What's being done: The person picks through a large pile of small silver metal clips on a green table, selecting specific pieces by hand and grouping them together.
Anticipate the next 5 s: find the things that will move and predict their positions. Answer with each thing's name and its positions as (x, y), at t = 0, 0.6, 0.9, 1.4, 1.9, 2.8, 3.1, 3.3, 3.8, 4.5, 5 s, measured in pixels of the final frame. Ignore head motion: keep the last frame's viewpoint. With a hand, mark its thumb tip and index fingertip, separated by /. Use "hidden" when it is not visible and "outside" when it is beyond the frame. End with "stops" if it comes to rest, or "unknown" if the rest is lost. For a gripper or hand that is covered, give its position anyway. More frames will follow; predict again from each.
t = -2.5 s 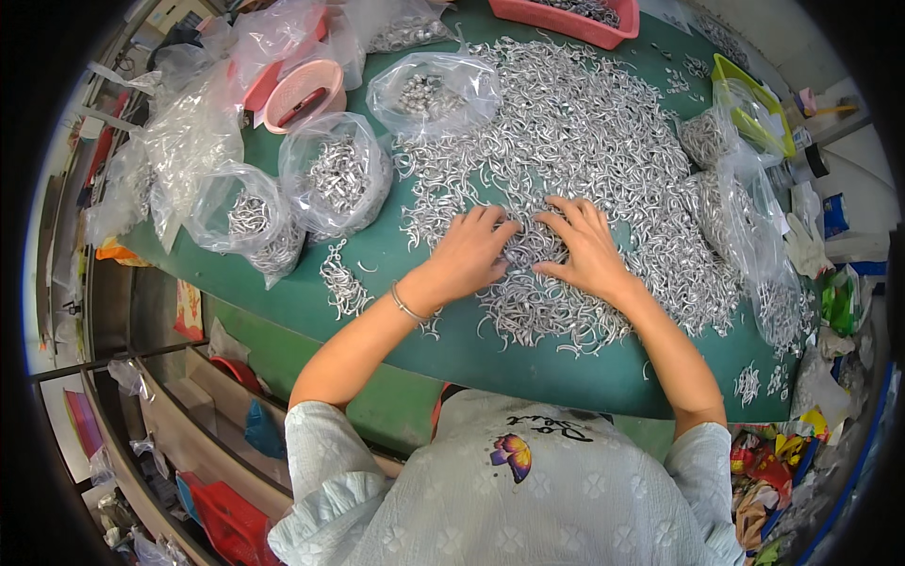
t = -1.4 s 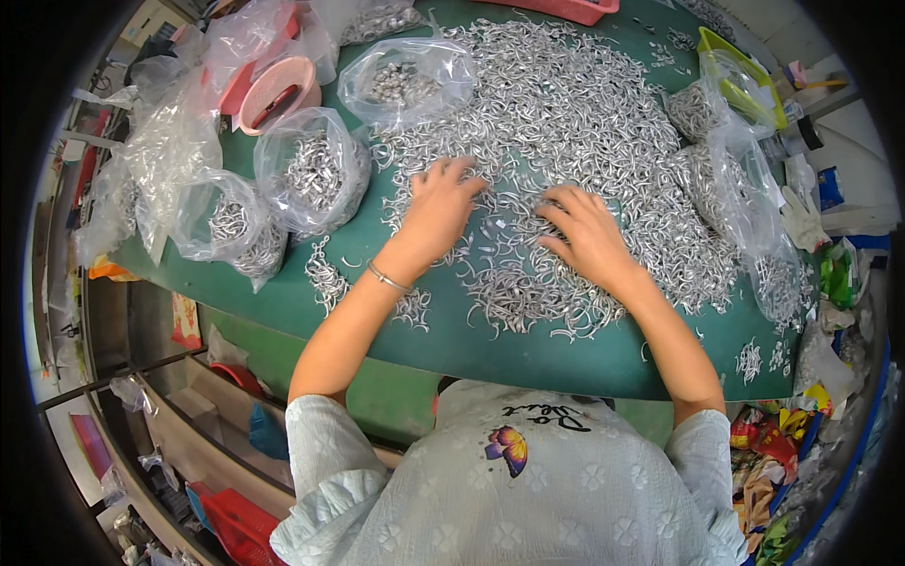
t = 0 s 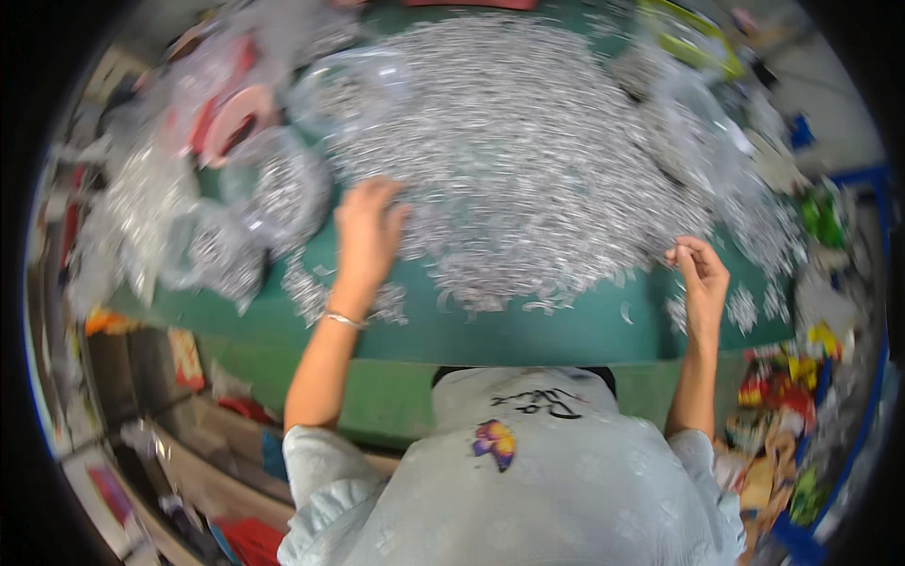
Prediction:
clear plastic bag of metal parts: (764, 226) (764, 226) (764, 226) (764, 226) (758, 170) (733, 181) (750, 169) (747, 159) (748, 200) stops
left hand: (403, 210)/(398, 187) (354, 196)/(344, 174) (343, 179)/(351, 173) (624, 113)/(625, 103) (761, 206)/(763, 197) (523, 251)/(534, 234) (517, 252)/(534, 234) (521, 254)/(536, 237) (508, 306)/(500, 253) (489, 232)/(495, 210) (479, 313)/(500, 291)
right hand: (675, 245)/(670, 235) (766, 295)/(768, 296) (755, 263)/(757, 259) (682, 193)/(697, 162) (745, 203)/(745, 190) (760, 198)/(759, 196) (777, 187)/(776, 182) (752, 183)/(749, 176) (656, 267)/(675, 230) (572, 234)/(582, 212) (569, 287)/(570, 265)

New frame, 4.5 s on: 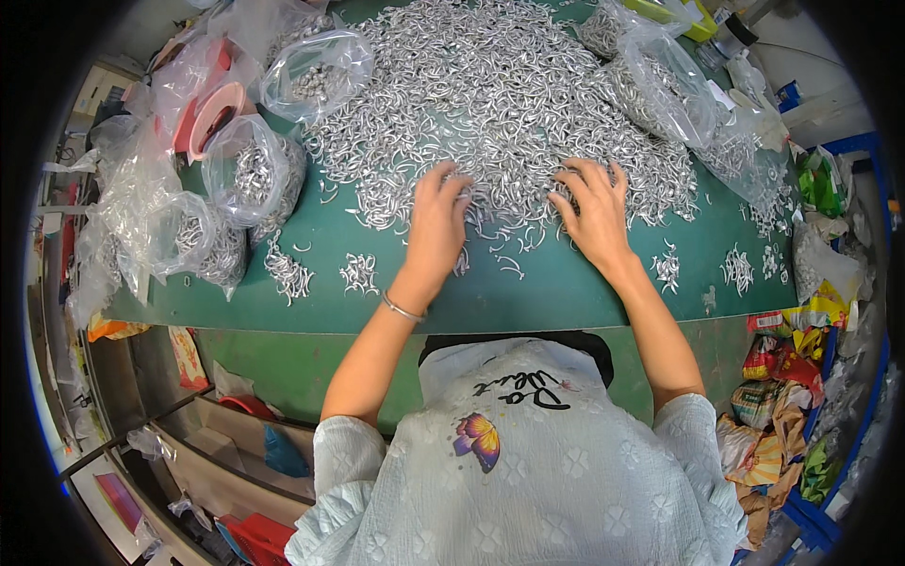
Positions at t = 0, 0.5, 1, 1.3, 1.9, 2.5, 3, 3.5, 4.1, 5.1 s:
small bunch of curved silver clips: hidden hidden hidden (519, 297) (481, 306) (453, 303) (466, 300) (487, 316) (488, 309) (485, 317)
left hand: (464, 200)/(468, 176) (457, 282)/(477, 258) (475, 279)/(476, 254) (504, 305)/(500, 276) (474, 312)/(474, 298) (441, 306)/(442, 292) (452, 325)/(466, 298) (488, 323)/(484, 312) (486, 332)/(487, 320) (486, 332)/(492, 313)
right hand: (551, 199)/(559, 176) (550, 253)/(548, 229) (525, 266)/(526, 254) (535, 281)/(532, 268) (489, 260)/(479, 241) (491, 255)/(493, 247) (430, 250)/(421, 232) (463, 260)/(454, 245) (494, 295)/(492, 289) (486, 266)/(481, 251)

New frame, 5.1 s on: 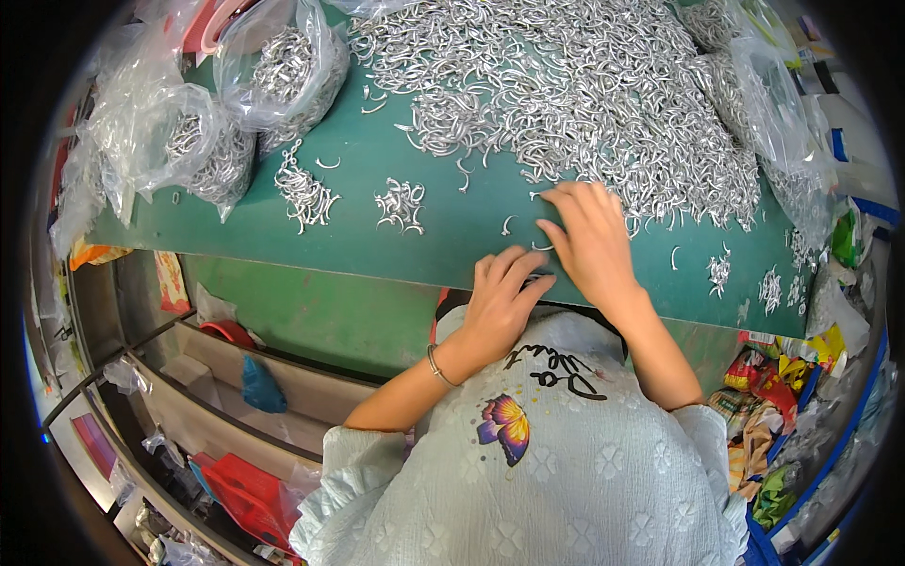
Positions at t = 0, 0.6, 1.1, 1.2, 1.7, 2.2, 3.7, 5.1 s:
small bunch of curved silver clips: (534, 279) (546, 267) (554, 270) (555, 271) (581, 281) (566, 271) (555, 281) (568, 284)
left hand: (532, 295)/(544, 276) (533, 287)/(549, 275) (532, 289)/(551, 273) (539, 290)/(557, 274) (565, 294)/(584, 285) (553, 292)/(572, 277) (539, 293)/(554, 278) (554, 300)/(564, 286)
right hand: (551, 223)/(550, 206) (601, 249)/(627, 203) (501, 186)/(491, 150) (571, 201)/(574, 180) (630, 257)/(636, 254) (628, 261)/(634, 255) (568, 258)/(575, 243) (564, 252)/(561, 247)

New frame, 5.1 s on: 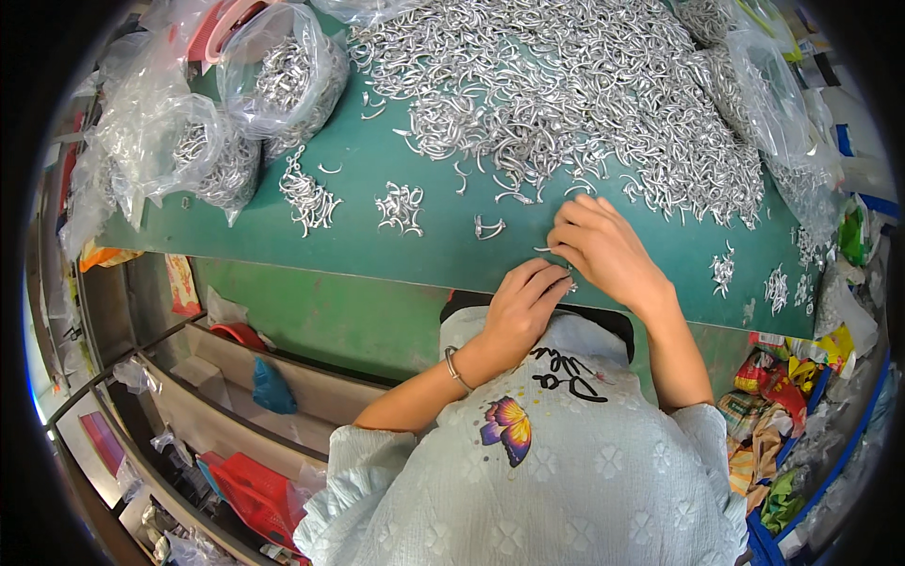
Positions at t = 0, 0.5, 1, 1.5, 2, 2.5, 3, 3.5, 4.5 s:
left hand: (554, 300)/(564, 286) (558, 300)/(573, 283) (558, 305)/(567, 281) (558, 307)/(568, 282) (556, 306)/(567, 284) (554, 294)/(568, 282) (563, 304)/(577, 282) stops
right hand: (563, 253)/(561, 247) (567, 217)/(569, 207) (569, 218)/(564, 215) (585, 198)/(591, 192) (531, 243)/(535, 239) (596, 216)/(602, 204) (579, 204)/(586, 201) (501, 221)/(499, 206) (531, 193)/(526, 180)

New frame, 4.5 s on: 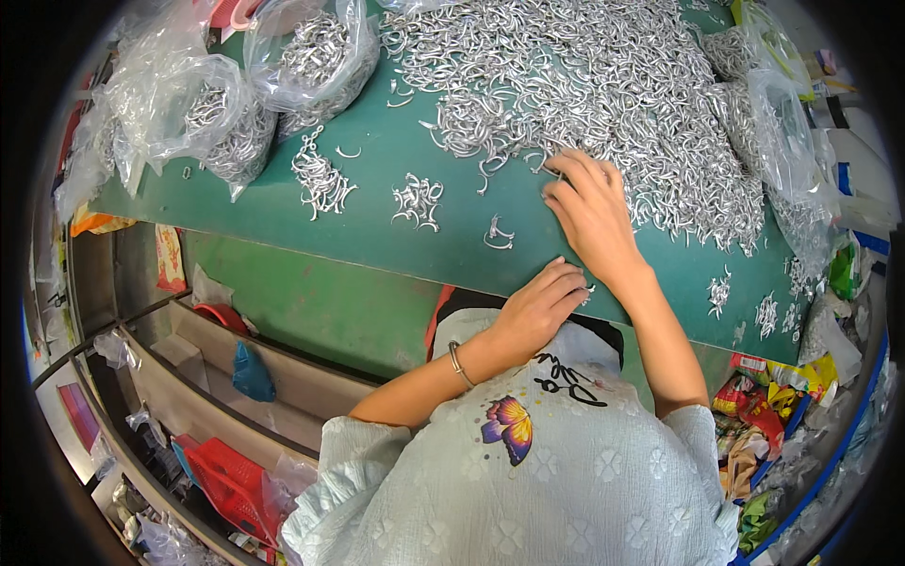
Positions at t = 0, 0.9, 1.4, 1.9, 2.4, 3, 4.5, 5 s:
small bunch of curved silver clips: (585, 291) (589, 292) (585, 291) (579, 290) (574, 290) (570, 286) (559, 279) (569, 280)
left hand: (571, 310)/(583, 293) (572, 310)/(585, 291) (566, 313)/(581, 293) (562, 306)/(578, 289) (556, 301)/(575, 288) (551, 297)/(573, 285) (542, 285)/(562, 279) (549, 288)/(574, 276)
right hand: (547, 199)/(545, 186) (590, 215)/(596, 202) (582, 225)/(591, 212) (615, 258)/(628, 247) (633, 278)/(646, 268) (643, 286)/(649, 273) (683, 293)/(705, 287) (611, 260)/(625, 236)

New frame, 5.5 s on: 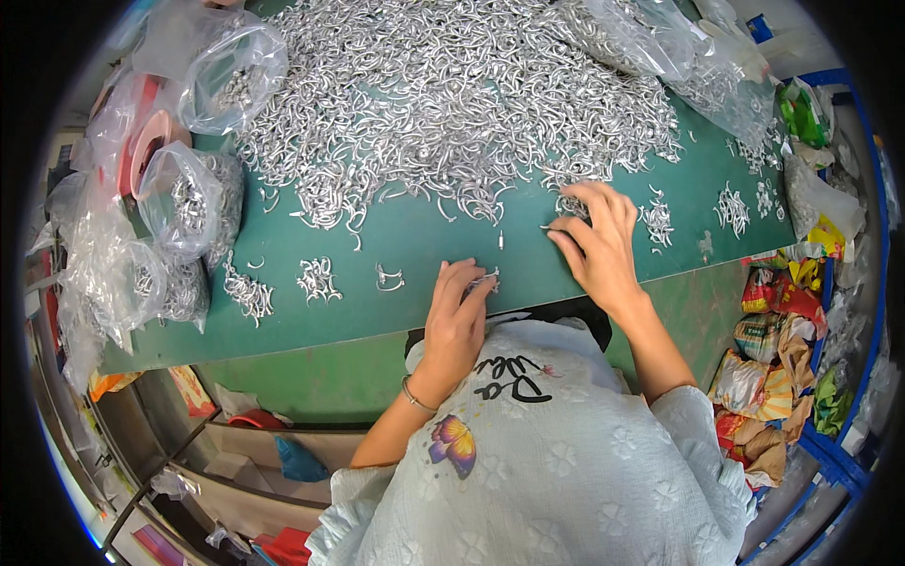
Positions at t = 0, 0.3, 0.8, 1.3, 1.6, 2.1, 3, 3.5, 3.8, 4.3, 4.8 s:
small bunch of curved silver clips: (488, 280) (492, 279) (511, 268) (503, 277) (497, 277) stops
left hand: (479, 300)/(493, 277) (496, 301)/(505, 278) (503, 312)/(521, 282) (502, 308)/(516, 291) (499, 301)/(511, 279) (485, 311)/(503, 279) (495, 308)/(508, 287) (495, 308)/(508, 279) (497, 305)/(510, 271) (498, 298)/(505, 272) (497, 300)/(500, 275)
right hand: (548, 237)/(557, 225) (537, 271)/(528, 257) (528, 241)/(518, 219) (494, 200)/(487, 189) (550, 162)/(556, 138) (503, 270)/(506, 260) (495, 254)/(492, 249) (506, 266)/(509, 255) (484, 219)/(489, 208) (485, 207)/(481, 194) (502, 261)/(501, 251)

